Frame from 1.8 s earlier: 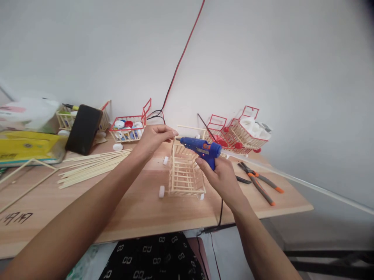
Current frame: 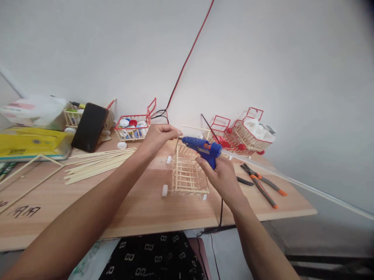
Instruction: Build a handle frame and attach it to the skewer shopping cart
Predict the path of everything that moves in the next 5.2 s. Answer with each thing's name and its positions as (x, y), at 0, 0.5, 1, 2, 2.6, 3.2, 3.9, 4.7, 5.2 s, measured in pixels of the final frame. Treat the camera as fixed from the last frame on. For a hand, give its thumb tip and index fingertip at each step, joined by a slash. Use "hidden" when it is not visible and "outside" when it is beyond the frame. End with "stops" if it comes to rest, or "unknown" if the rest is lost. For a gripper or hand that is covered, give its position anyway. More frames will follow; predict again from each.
blue hot glue gun: (205, 149) (209, 149) (209, 153) (236, 156) (239, 157) (237, 157) (237, 157) (251, 166) (275, 179)
right hand: (197, 157)/(198, 161) (200, 157)/(201, 163) (201, 161)/(203, 167) (227, 163)/(229, 176) (229, 164)/(233, 176) (227, 165)/(231, 178) (227, 165)/(231, 178) (242, 175)/(242, 184) (274, 187)/(275, 182)

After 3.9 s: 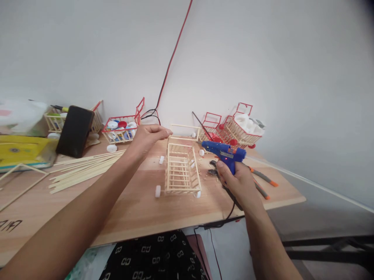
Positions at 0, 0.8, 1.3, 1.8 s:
blue hot glue gun: (227, 153) (241, 161) (266, 172) (261, 176)
right hand: (217, 161)/(222, 174) (232, 170)/(233, 179) (265, 179)/(267, 174) (267, 181)/(271, 181)

